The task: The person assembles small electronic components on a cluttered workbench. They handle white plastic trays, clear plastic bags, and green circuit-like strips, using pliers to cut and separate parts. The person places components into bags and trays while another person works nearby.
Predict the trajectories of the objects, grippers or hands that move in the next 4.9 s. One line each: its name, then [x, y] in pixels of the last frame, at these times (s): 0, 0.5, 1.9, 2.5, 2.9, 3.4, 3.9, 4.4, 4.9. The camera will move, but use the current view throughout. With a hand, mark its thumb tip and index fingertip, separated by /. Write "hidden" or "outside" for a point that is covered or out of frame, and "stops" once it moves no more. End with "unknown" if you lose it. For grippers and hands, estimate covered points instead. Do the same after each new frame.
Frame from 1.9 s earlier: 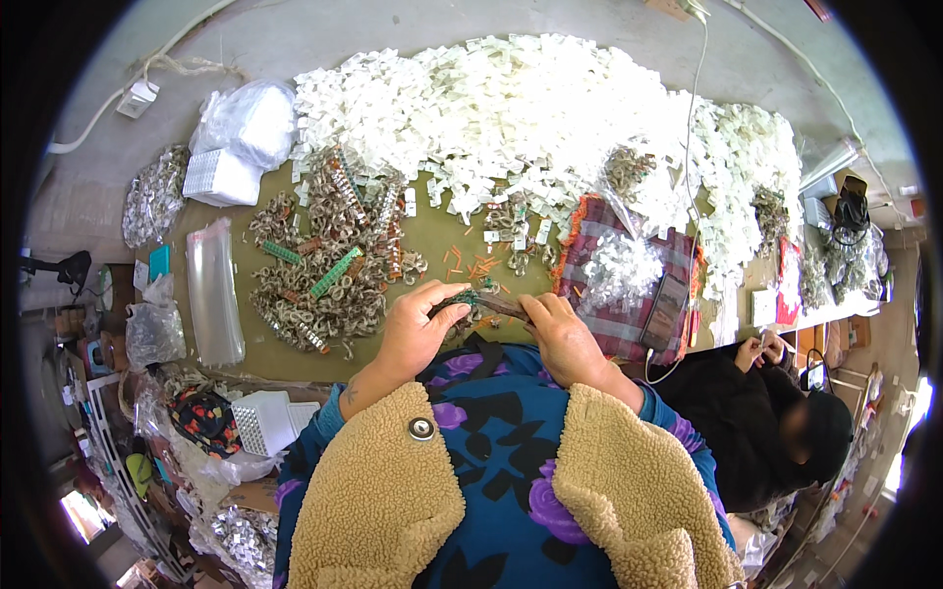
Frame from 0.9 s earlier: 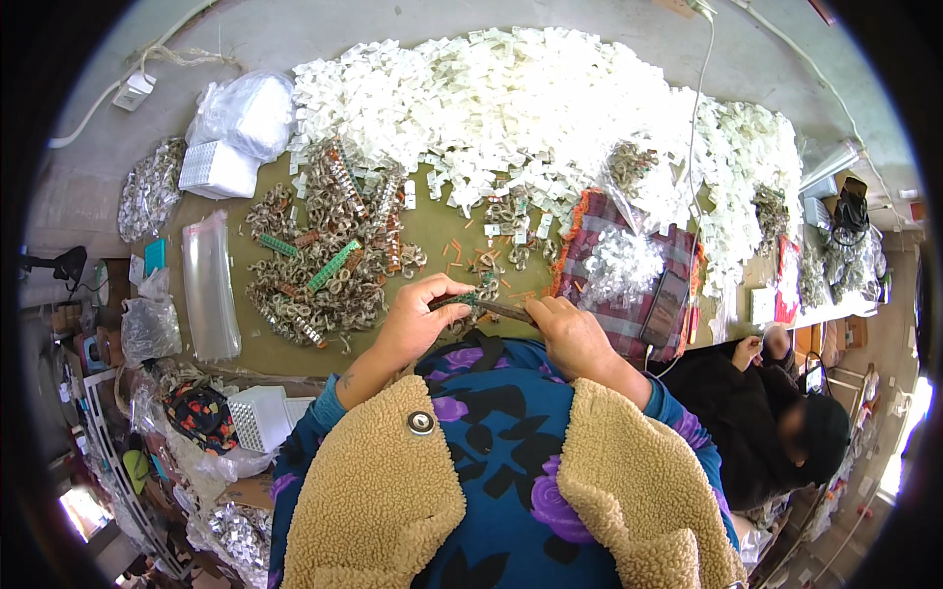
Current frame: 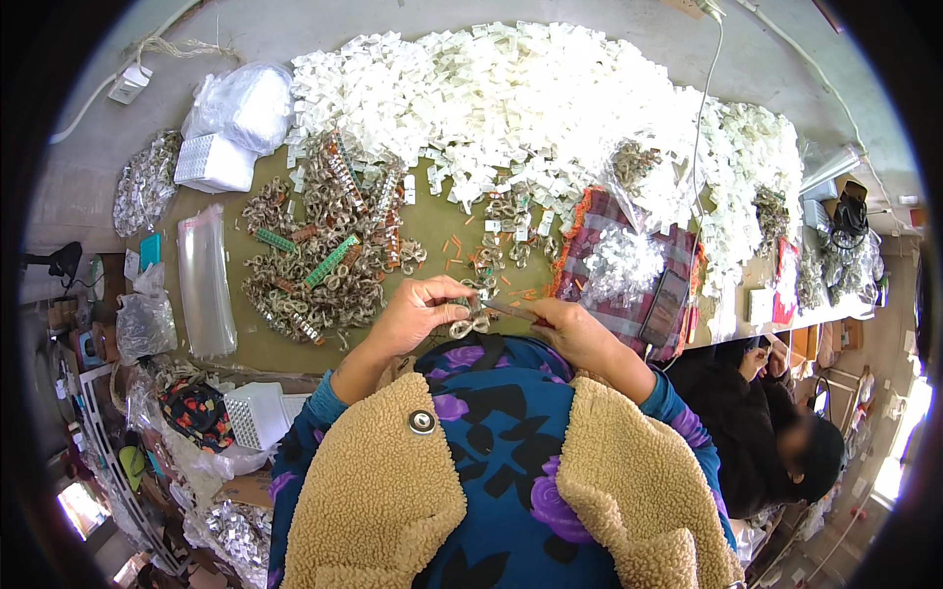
metal pliers: [514, 311] [516, 298] [510, 305] [513, 315] [525, 295] [512, 321] [507, 318] [511, 327] [518, 340]
green strip with metal rings: [464, 305] [463, 297] [469, 293] [470, 307] [460, 297] [470, 315] [466, 310] [476, 320] [487, 338]
left hand: [467, 316]/[474, 295] [464, 312]/[464, 292] [465, 305]/[465, 292] [469, 316]/[470, 308] [463, 307]/[469, 287] [472, 324]/[479, 311] [470, 320]/[476, 299] [483, 335]/[486, 318] [491, 349]/[498, 332]
right hand: [548, 326]/[526, 305] [556, 325]/[538, 295] [550, 327]/[529, 295] [551, 325]/[534, 307] [560, 316]/[544, 286] [546, 331]/[530, 318] [543, 332]/[528, 310] [546, 328]/[532, 315] [541, 346]/[531, 340]

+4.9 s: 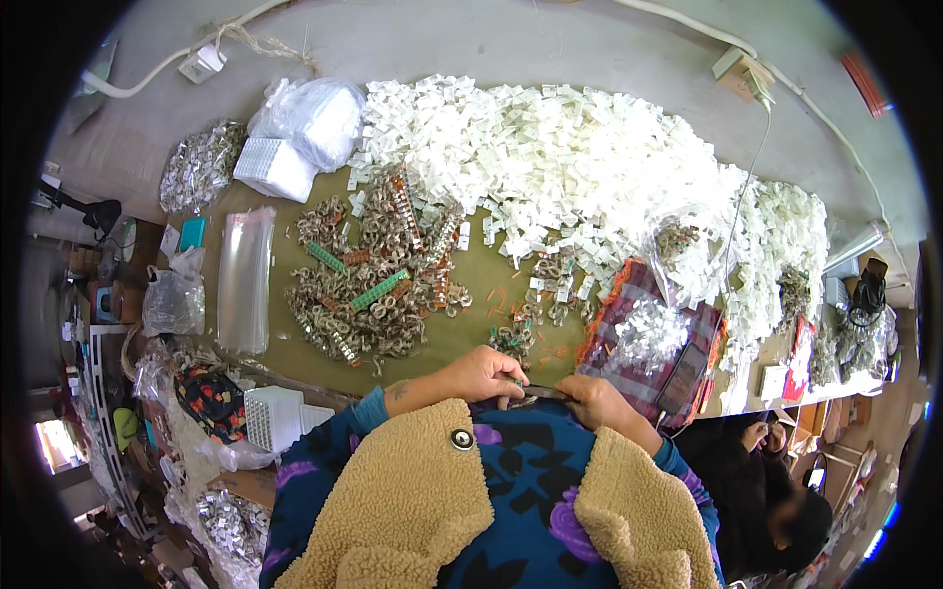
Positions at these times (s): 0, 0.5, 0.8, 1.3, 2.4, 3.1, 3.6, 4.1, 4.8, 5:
metal pliers: [545, 393] [560, 366] [554, 336] [543, 345] [534, 402] [537, 379] stops
green strip with metal rings: hidden hidden [469, 277] [506, 338] [504, 395] [494, 370] [498, 362] [499, 363] [499, 355] [502, 356]
brown strip with metal rings: [443, 236] [448, 248] [451, 257] [454, 290] stops
left hand: [520, 398]/[528, 384] [440, 227]/[440, 219] [466, 284]/[476, 267] [503, 347]/[511, 328] [507, 406]/[511, 391] [493, 385]/[495, 363] [492, 371]/[501, 353] [499, 373]/[503, 356] [497, 364]/[499, 347] [498, 364]/[500, 348]
right hand: [565, 401]/[557, 395] [580, 384]/[579, 377] [565, 359]/[565, 332] [564, 369]/[559, 340] [563, 410]/[554, 397] [561, 391]/[550, 371] [572, 383]/[563, 362] [567, 387]/[556, 372] stops

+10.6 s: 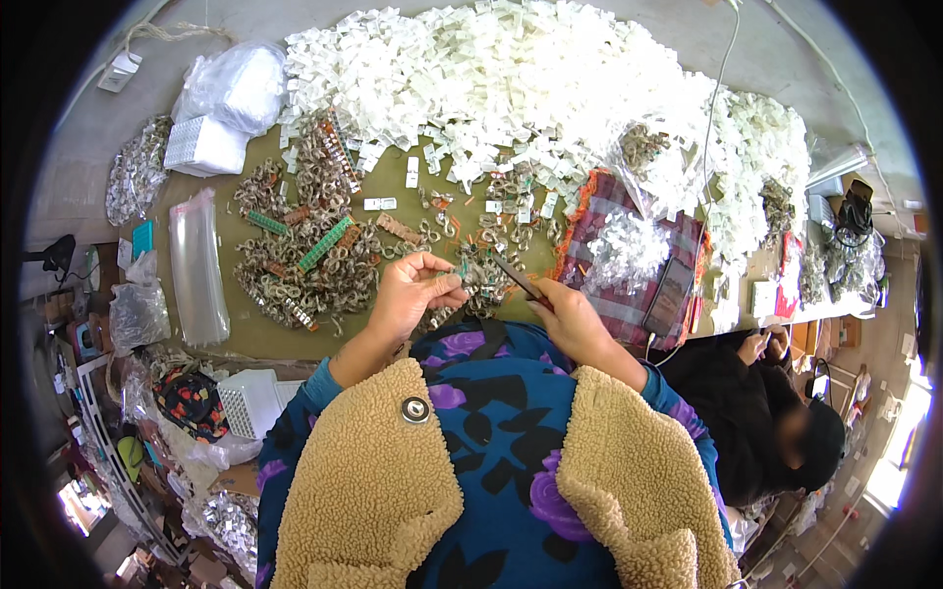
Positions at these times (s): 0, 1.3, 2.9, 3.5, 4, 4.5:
metal pliers: [519, 278] [488, 264] [533, 272] [509, 270] [507, 282] [502, 279]
green strip with metal rings: [458, 272] [444, 250] hidden hidden hidden hidden
green strip with metal rings: hidden hidden hidden [466, 291] [467, 266] [470, 265]
left hand: [454, 275]/[450, 268] [446, 252]/[455, 252] [461, 274]/[449, 269] [470, 302]/[464, 259] [477, 278]/[474, 251] [478, 275]/[475, 253]
right hand: [533, 306]/[534, 296] [508, 289]/[505, 277] [534, 293]/[541, 290] [527, 297]/[533, 287] [524, 311]/[522, 291] [522, 306]/[521, 286]

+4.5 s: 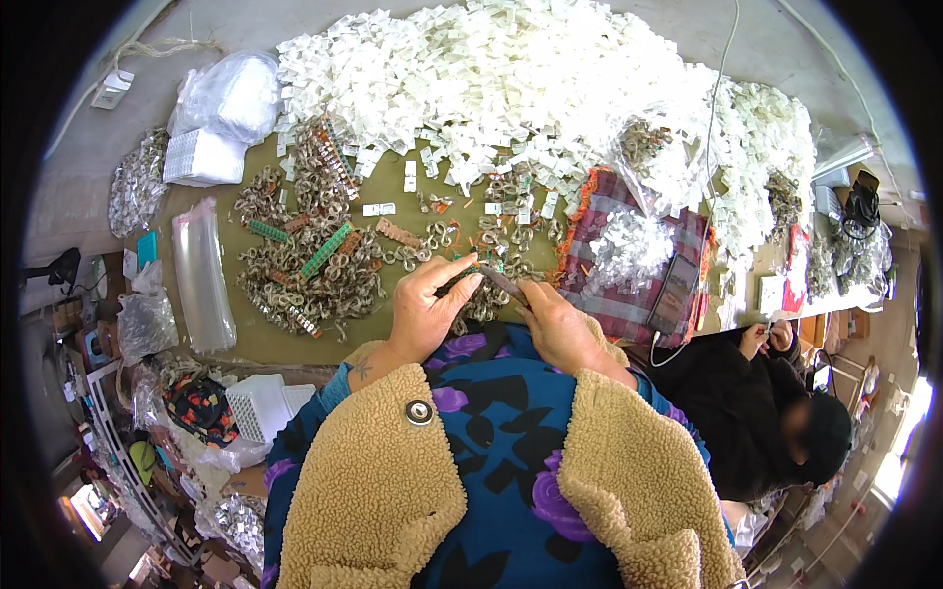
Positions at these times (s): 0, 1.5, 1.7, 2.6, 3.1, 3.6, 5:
metal pliers: [502, 283] [510, 297] [506, 299] [521, 287] [512, 295] [520, 315] [510, 320]
green strip with metal rings: [469, 271] [468, 289] [463, 292] [466, 287] [462, 287] [468, 299] [468, 315]
left hand: [476, 281]/[473, 259] [466, 304]/[478, 271] [471, 304]/[478, 269] [466, 298]/[462, 280] [462, 296]/[461, 276] [462, 307]/[469, 287] [465, 321]/[471, 302]
right hand: [523, 310]/[521, 290] [551, 316]/[534, 293] [548, 316]/[534, 297] [558, 316]/[544, 292] [548, 317]/[532, 291] [548, 322]/[538, 308] [548, 331]/[535, 318]

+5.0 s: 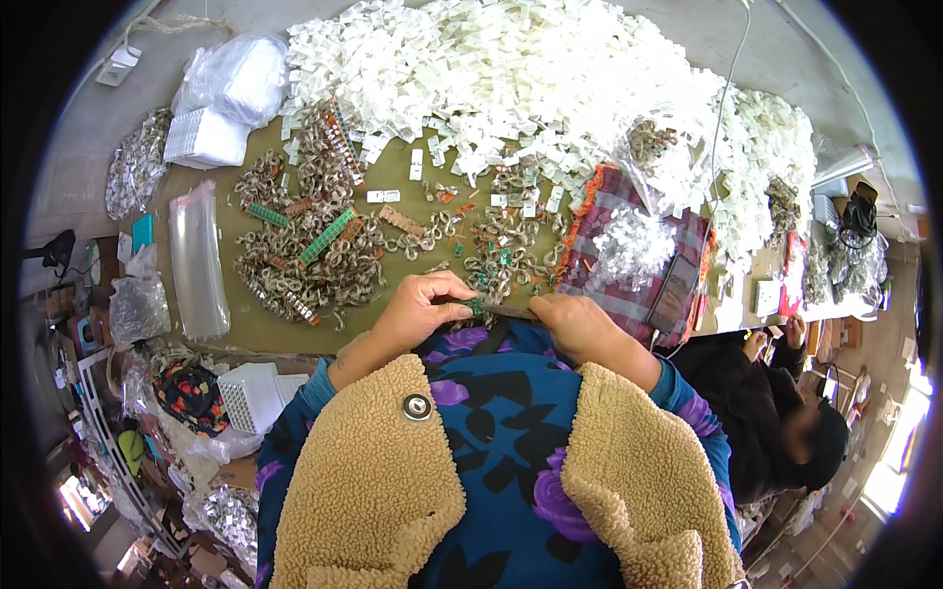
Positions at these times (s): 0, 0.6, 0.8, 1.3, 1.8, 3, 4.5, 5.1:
metal pliers: [513, 312] [511, 298] [506, 303] [512, 320] [516, 291] [513, 310] [514, 304] [519, 292]
green strip with metal rings: [471, 305] [461, 293] [464, 294] [475, 308] [468, 295] [472, 296] [472, 295] [465, 284]
left hand: [469, 311]/[474, 292] [467, 304]/[465, 283] [470, 305]/[468, 284] [474, 319]/[479, 300] [466, 308]/[478, 282] [468, 300]/[471, 286] [468, 301]/[473, 291] [466, 290]/[467, 276]
right hand: [550, 324]/[537, 311] [551, 317]/[537, 300] [547, 316]/[533, 300] [545, 327]/[538, 319] [559, 317]/[547, 301] [544, 327]/[535, 314] [550, 317]/[538, 301] [564, 324]/[546, 286]

